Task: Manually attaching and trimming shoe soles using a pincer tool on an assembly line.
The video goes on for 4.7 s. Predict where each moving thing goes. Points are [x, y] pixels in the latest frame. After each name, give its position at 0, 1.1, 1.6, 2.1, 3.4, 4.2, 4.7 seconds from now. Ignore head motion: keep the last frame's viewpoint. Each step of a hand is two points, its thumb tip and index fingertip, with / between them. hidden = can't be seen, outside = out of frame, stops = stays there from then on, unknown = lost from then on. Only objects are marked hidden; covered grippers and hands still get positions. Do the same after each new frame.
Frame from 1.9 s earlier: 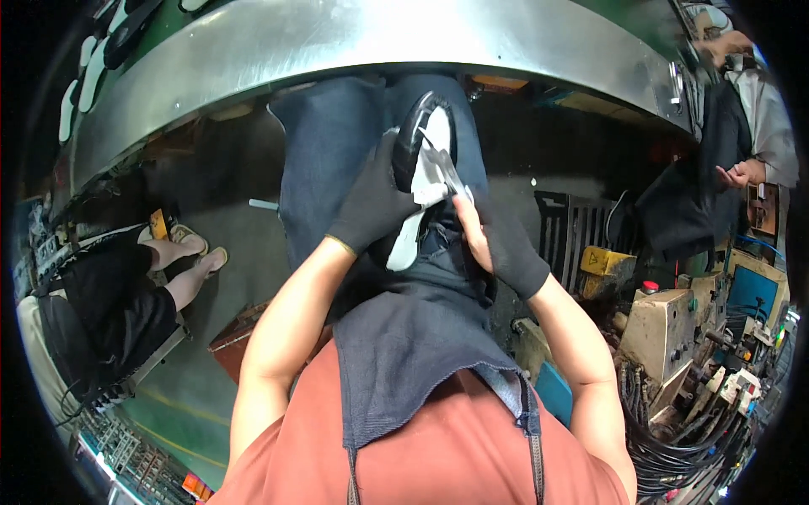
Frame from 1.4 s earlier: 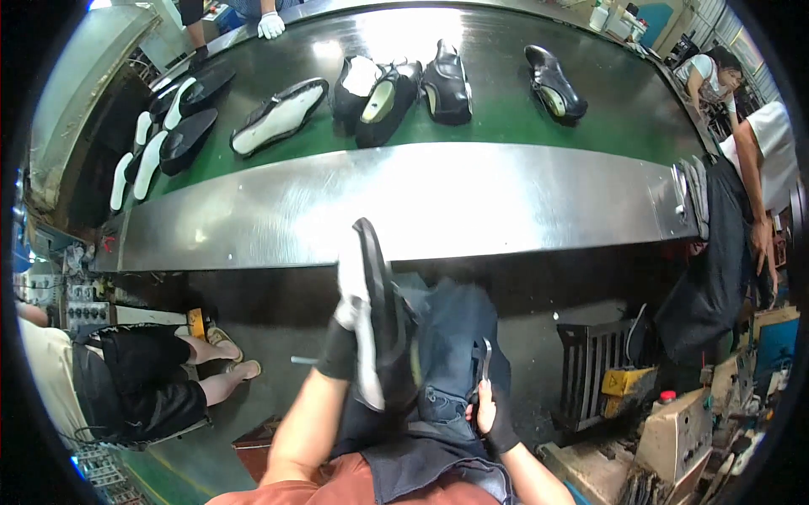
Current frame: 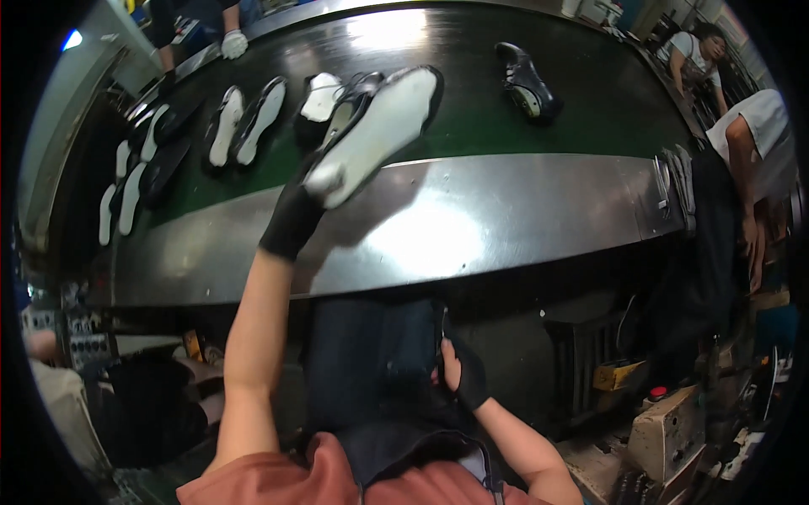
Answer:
metal lasting pincers: [444, 331] [384, 377] [393, 371] [386, 375] [413, 358] [400, 373] [422, 405]
black shoe with white insole: [377, 134] [357, 386] [357, 391] [359, 404] [387, 391] [390, 386] [392, 382]
left hand: [341, 182]/[344, 154] [339, 304]/[389, 324] [329, 327]/[384, 335] [338, 344]/[381, 356] [381, 397]/[373, 372] [390, 358]/[365, 337] [389, 423]/[359, 392]
right hand: [447, 341]/[441, 356] [408, 381]/[389, 389] [401, 394]/[403, 398] [384, 397]/[388, 405] [426, 372]/[427, 382] [427, 400]/[453, 389] [438, 422]/[450, 424]

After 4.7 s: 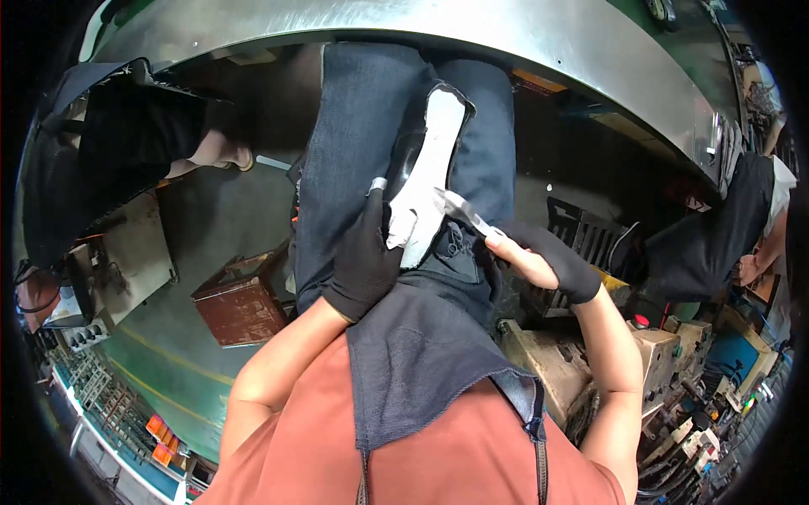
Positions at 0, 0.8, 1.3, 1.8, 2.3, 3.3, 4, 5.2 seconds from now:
metal lasting pincers: [465, 212] [457, 186] [468, 214] [454, 220] [429, 241] [452, 214] [434, 210] [488, 161]
black shoe with white insole: [427, 174] [429, 161] [429, 164] [430, 168] [429, 166] [472, 162] [436, 128] [470, 144]
left hand: [408, 233]/[376, 182] [420, 191]/[418, 183] [406, 203]/[419, 198] [400, 220]/[410, 208] [426, 250]/[402, 188] [436, 219]/[415, 163] [431, 161]/[399, 112] [447, 132]/[437, 106]
right hand: [486, 240]/[490, 250] [483, 225]/[495, 231] [485, 240]/[486, 257] [471, 244]/[487, 248] [450, 267]/[472, 254] [479, 233]/[500, 234] [462, 246]/[488, 236] [498, 187]/[518, 182]

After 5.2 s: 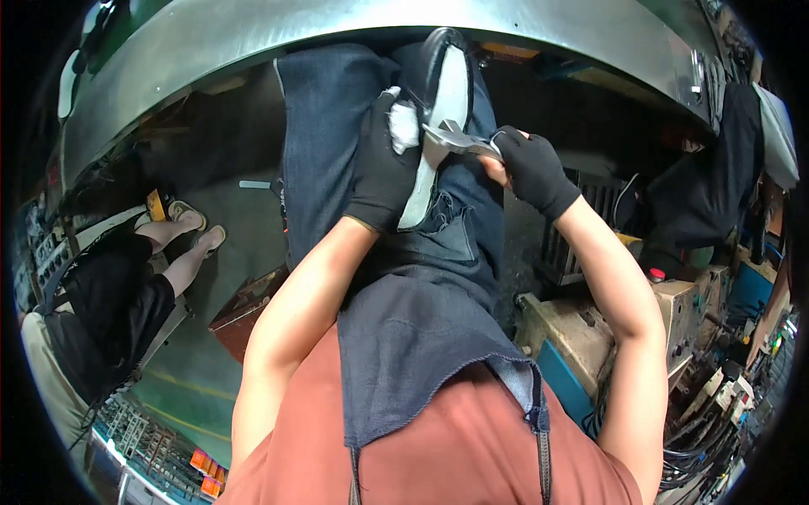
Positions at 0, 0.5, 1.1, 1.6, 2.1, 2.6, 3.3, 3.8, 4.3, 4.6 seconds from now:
metal lasting pincers: [460, 141] [456, 190] [386, 286] [460, 204] [433, 139] [386, 210] [472, 196] [443, 130] [457, 140] [472, 147]
black shoe with white insole: [436, 129] [430, 131] [427, 134] [430, 139] [432, 140] [416, 134] [344, 136] outside stops
black shoe with white insole: hidden hidden hidden hidden hidden hidden outside outside outside [298, 124]
left hand: [410, 122]/[396, 98] [424, 136]/[386, 97] [434, 198]/[378, 106] [400, 123]/[400, 106] [413, 184]/[407, 131] [423, 235]/[413, 158] [341, 89]/[367, 70] unknown
right hand: [476, 166]/[495, 157] [499, 219]/[530, 199] [430, 261]/[446, 234] [481, 230]/[492, 240] [471, 181]/[487, 173] [442, 238]/[467, 212] [475, 216]/[456, 233] [446, 134]/[429, 172] [457, 151]/[441, 177] [475, 164]/[458, 193]

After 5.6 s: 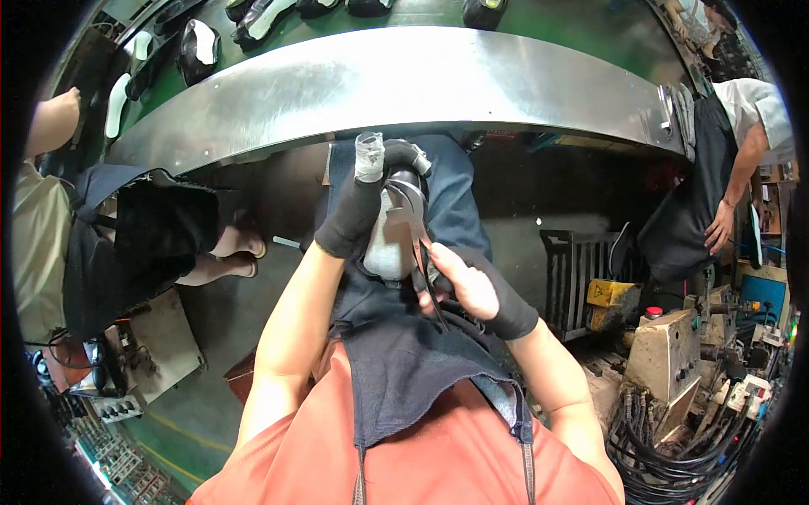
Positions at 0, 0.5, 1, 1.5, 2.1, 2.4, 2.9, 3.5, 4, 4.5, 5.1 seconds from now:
metal lasting pincers: [415, 221] [416, 225] [401, 287] [413, 233] [428, 166] [420, 199] [452, 192] [429, 241] [429, 246] [419, 230] [385, 272]
black shoe with white insole: [396, 227] [394, 212] [394, 226] [393, 268] [400, 207] [411, 198] [414, 195] [408, 199] [412, 190] [409, 200] [408, 203]
left hand: [376, 145]/[423, 169] [373, 144]/[415, 165] [337, 187]/[398, 198] [371, 238]/[404, 209] [385, 201]/[378, 181] [403, 233]/[378, 200] [417, 176]/[390, 155] [413, 256]/[372, 224] [397, 213]/[404, 219] [407, 253]/[392, 227] [398, 258]/[396, 236]
right hand: [434, 246]/[416, 273] [429, 243]/[419, 266] [407, 301]/[409, 297] [424, 338]/[432, 317] [444, 164]/[431, 195] [436, 216]/[458, 226] [473, 205]/[490, 216] [445, 250]/[455, 258] [449, 253]/[458, 260] [431, 246]/[439, 247] [419, 273]/[432, 268]

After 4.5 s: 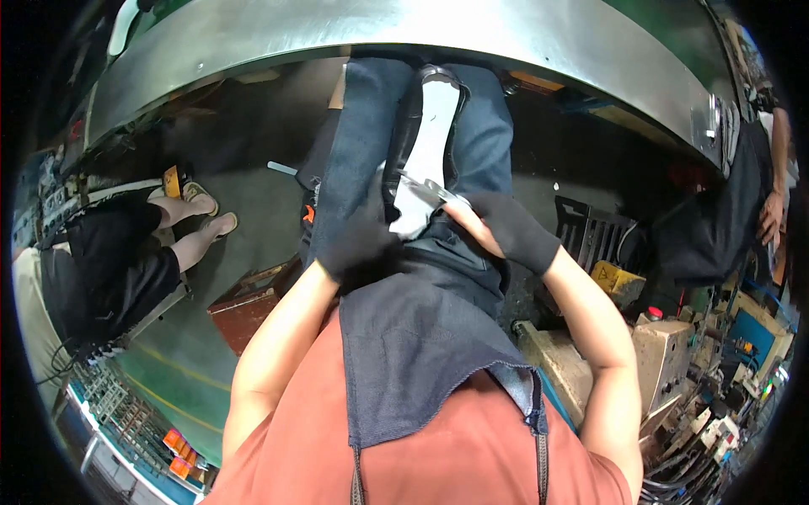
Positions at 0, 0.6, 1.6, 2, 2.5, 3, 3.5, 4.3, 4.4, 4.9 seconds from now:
metal lasting pincers: [437, 193] [392, 244] [481, 217] [492, 204] [440, 198] [468, 195] [448, 184] [487, 152] [499, 176] [360, 339]
black shoe with white insole: [427, 151] [425, 154] [411, 169] [448, 143] [452, 145] [455, 134] [435, 136] [448, 128] [439, 135] [437, 140]
left hand: [418, 216]/[403, 180] [407, 219]/[406, 191] [363, 221]/[350, 171] [438, 148]/[421, 106] [431, 205]/[398, 150] [430, 172]/[398, 129] [409, 142]/[404, 116] [427, 136]/[406, 97] [432, 133]/[403, 100] [447, 127]/[439, 104]
right hand: [451, 217]/[459, 216] [434, 252]/[449, 244] [500, 241]/[511, 243] [501, 240]/[510, 252] [468, 217]/[497, 220] [491, 212]/[508, 213] [471, 212]/[481, 205] [511, 180]/[528, 191] [514, 208]/[538, 207] [407, 323]/[430, 296]

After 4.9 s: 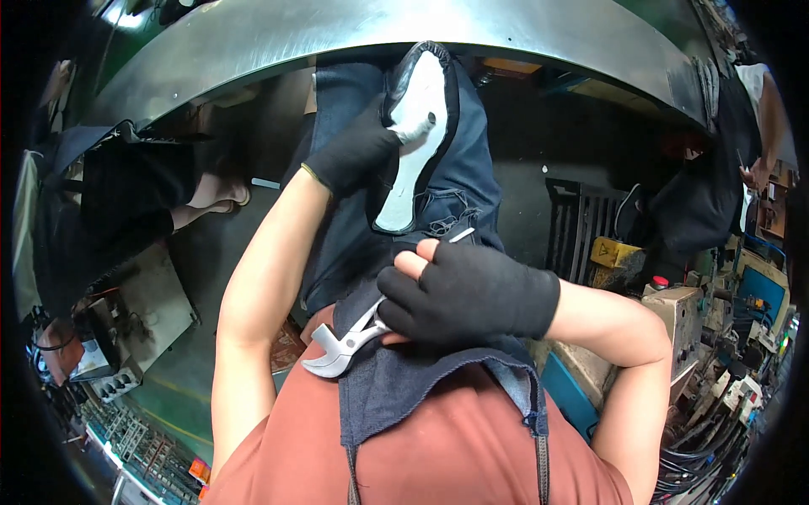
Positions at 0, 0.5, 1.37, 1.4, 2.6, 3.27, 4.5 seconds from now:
metal lasting pincers: [356, 338] [416, 174] [465, 144] [466, 143] [472, 170] [471, 130] [419, 184]
black shoe with white insole: [416, 136] [416, 134] [438, 130] [437, 132] [429, 137] [435, 143] [436, 151]
left hand: [423, 122]/[414, 101] [389, 124]/[402, 110] [416, 127]/[398, 96] [418, 129]/[397, 97] [408, 112]/[408, 107] [439, 164]/[401, 104] [424, 186]/[417, 132]
right hand: [402, 318]/[422, 289] [441, 203]/[462, 196] [484, 164]/[504, 165] [492, 165]/[513, 167] [490, 194]/[499, 207] [490, 157]/[504, 170] [458, 203]/[470, 199]

